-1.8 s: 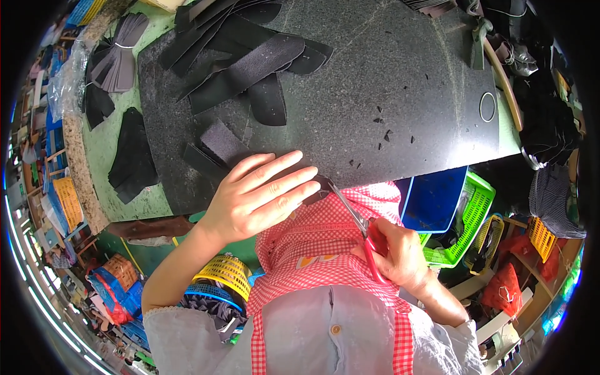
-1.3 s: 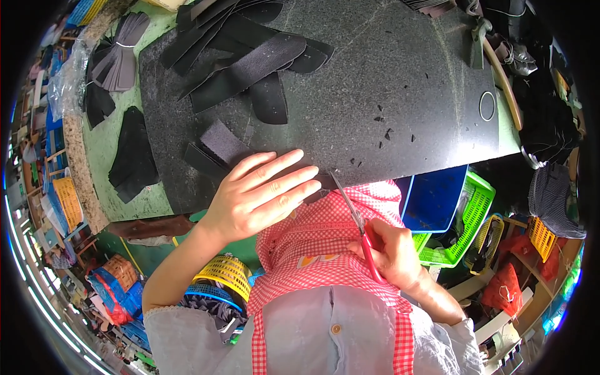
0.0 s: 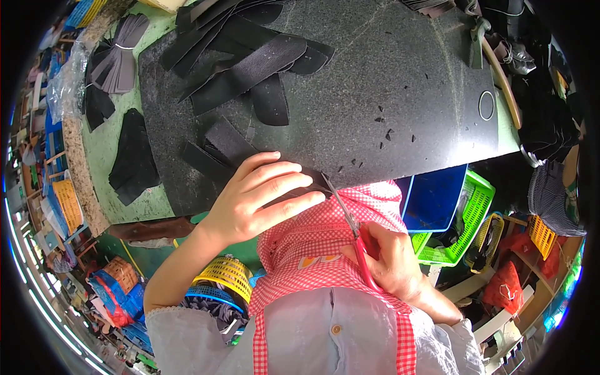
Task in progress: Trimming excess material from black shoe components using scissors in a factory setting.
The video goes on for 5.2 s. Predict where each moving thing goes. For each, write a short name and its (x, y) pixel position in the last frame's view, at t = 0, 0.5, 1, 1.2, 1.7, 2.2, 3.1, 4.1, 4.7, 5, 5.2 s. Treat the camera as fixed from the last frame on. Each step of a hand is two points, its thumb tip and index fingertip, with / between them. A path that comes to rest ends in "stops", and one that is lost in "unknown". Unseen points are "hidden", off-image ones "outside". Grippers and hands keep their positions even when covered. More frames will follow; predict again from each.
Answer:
red-handled scissors: (356, 234) (417, 185) (465, 75) (470, 72) stops
bunch of black shoe strips: (232, 159) (234, 161) (241, 179) (138, 151) (134, 158) stops
bunch of black shoe strips: (250, 72) (250, 72) (250, 72) (250, 72) (261, 66) (280, 62) (236, 36) (249, 59) (250, 68) (264, 41) (272, 44)
black leather strips: (270, 101) (270, 101) (270, 101) (270, 101) (270, 101) (296, 101) (349, 96) (309, 300) hidden hidden hidden
left hand: (296, 207)/(313, 196) (302, 202)/(316, 184) (245, 188)/(211, 196) (139, 148)/(116, 142) (236, 85)/(255, 50) (257, 87)/(253, 74) (236, 39)/(236, 31) (245, 87)/(259, 97) (227, 12)/(244, 23) (276, 58)/(259, 31) (269, 57)/(259, 29)
right hand: (341, 252)/(366, 247) (404, 205)/(415, 206) (432, 117)/(442, 79) (343, 218)/(327, 182) (329, 162)/(318, 125) (291, 104)/(306, 94) (393, 130)/(393, 122) (364, 258)/(355, 242) (292, 53)/(277, 39) (290, 29)/(284, 11) (293, 35)/(290, 6)

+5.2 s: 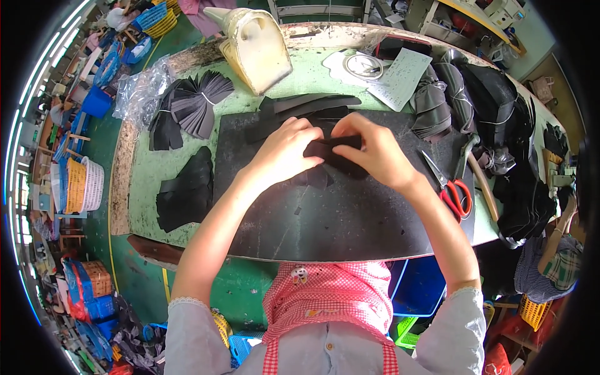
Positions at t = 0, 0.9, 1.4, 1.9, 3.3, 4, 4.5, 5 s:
bunch of black shoe strips: (323, 152) (257, 122) (317, 130) (376, 174) (320, 165) (331, 203) (321, 183) (260, 176)
black leather strips: hidden hidden hidden hidden (381, 204) (368, 215) (332, 301) hidden
left hand: (318, 160)/(315, 136) (253, 118)/(259, 107) (314, 136)/(329, 130) (355, 185)/(367, 172) (314, 176)/(323, 153) (346, 216)/(354, 203) (322, 170)/(339, 173) (273, 173)/(280, 155)
right hand: (339, 151)/(342, 129) (344, 139)/(355, 142) (360, 206)/(351, 188) (383, 173)/(393, 139) (412, 214)/(439, 197) (388, 186)/(391, 168) (351, 252)/(350, 239) (333, 313)/(320, 284)

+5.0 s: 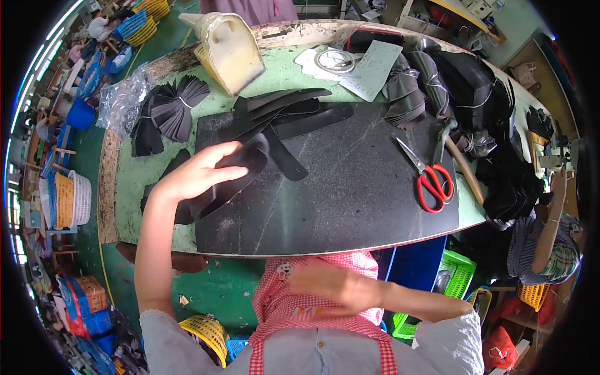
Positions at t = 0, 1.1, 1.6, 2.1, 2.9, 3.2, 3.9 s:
red-handled scissors: (425, 172) (425, 172) (425, 172) (425, 172) (427, 173) (417, 223) (340, 274)
bunch of black shoe strips: (236, 174) (285, 190) (302, 194) (295, 186) (287, 194) (278, 216) (278, 215)
left hand: (248, 170)/(254, 154) (261, 190)/(271, 175) (287, 198)/(298, 188) (266, 194)/(289, 177) (301, 225)/(316, 185) (307, 263)/(310, 211) (290, 268)/(306, 230)
right hand: (320, 306)/(304, 277) (317, 201)/(321, 192) (323, 194)/(327, 190) (404, 183)/(401, 175) (438, 202)/(440, 178) (399, 247)/(404, 235) (327, 292)/(351, 285)

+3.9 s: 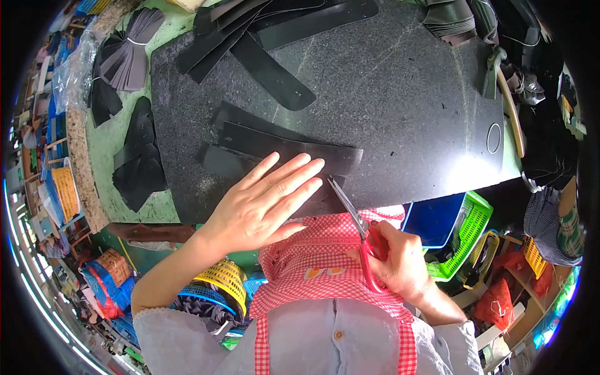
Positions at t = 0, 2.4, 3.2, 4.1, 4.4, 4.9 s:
red-handled scissors: (363, 232) (376, 222) (367, 235) (355, 233) (392, 215) (478, 114)
bunch of black shoe strips: (277, 157) (274, 156) (272, 154) (268, 155) (265, 156) (259, 194)
left hand: (299, 227)/(318, 178) (298, 212)/(325, 177) (298, 209)/(316, 183) (293, 209)/(319, 178) (293, 207)/(321, 177) (280, 194)/(260, 180)
right hand: (347, 255)/(375, 243) (361, 245)/(385, 230) (356, 259)/(368, 256) (339, 251)/(359, 251) (375, 233)/(374, 243) (452, 133)/(469, 100)

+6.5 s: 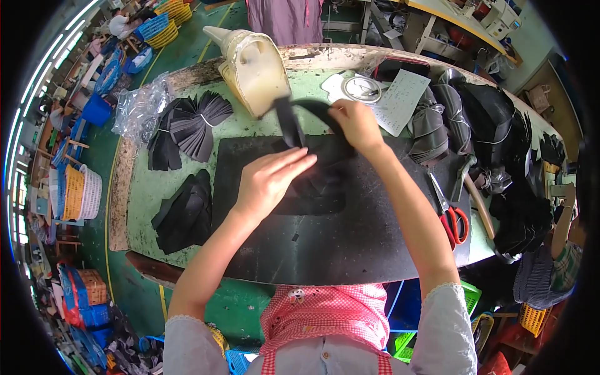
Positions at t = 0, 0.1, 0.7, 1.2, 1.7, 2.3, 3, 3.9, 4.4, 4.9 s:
stack of black shoe strips: (314, 187) (308, 192) (304, 203) (304, 203) (304, 203) (304, 203) (295, 219) (303, 247) (321, 244) (300, 243)
loose bunch of black strips: (314, 114) (323, 103) (328, 146) (350, 173) (347, 178) (288, 165) (301, 175) stops
single curved black strip: (284, 120) (298, 111) (319, 110) stops
left hand: (295, 172)/(310, 160) (293, 190)/(308, 179) (307, 146)/(306, 147) (320, 164)/(307, 176) (337, 184)/(320, 194) (240, 193)/(229, 193) (287, 231)/(288, 211) (284, 256)/(291, 232) (304, 249)/(311, 223) (316, 293)/(321, 249)
right hand: (327, 114)/(330, 113) (338, 106)/(337, 107) (343, 154)/(341, 158) (347, 165)/(348, 184) (359, 145)/(350, 162) (310, 199)/(298, 171) (328, 225)/(326, 208) (342, 253)/(333, 234) (331, 251)/(331, 228) (455, 229)/(459, 206)

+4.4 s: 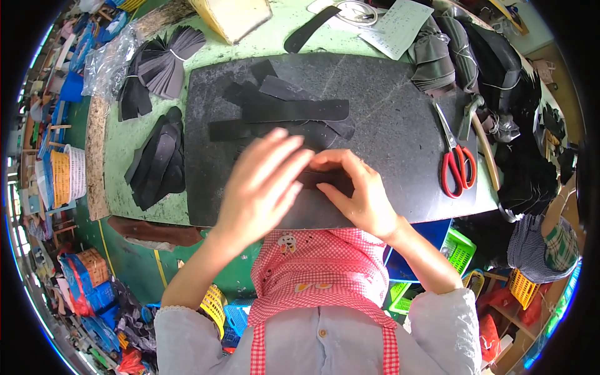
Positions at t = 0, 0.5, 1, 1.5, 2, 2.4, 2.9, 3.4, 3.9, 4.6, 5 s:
red-handled scissors: (454, 149) (455, 149) (443, 214) (350, 256) (346, 250) (355, 251) (351, 248) (351, 245) (362, 239) stops
stack of black shoe strips: (314, 176) (288, 177) stops
left hand: (294, 186)/(301, 153) (309, 239)/(314, 185) (293, 245)/(313, 202) (289, 245)/(313, 204) stops
right hand: (326, 188)/(325, 159) (462, 175)/(467, 149) (421, 228)/(428, 216) (335, 278)/(359, 267) (331, 269)/(355, 262) (341, 267)/(359, 261) (336, 266)/(358, 253) (338, 263)/(364, 256) (349, 261)/(368, 255) (347, 262)/(374, 254) (344, 261)/(372, 253)

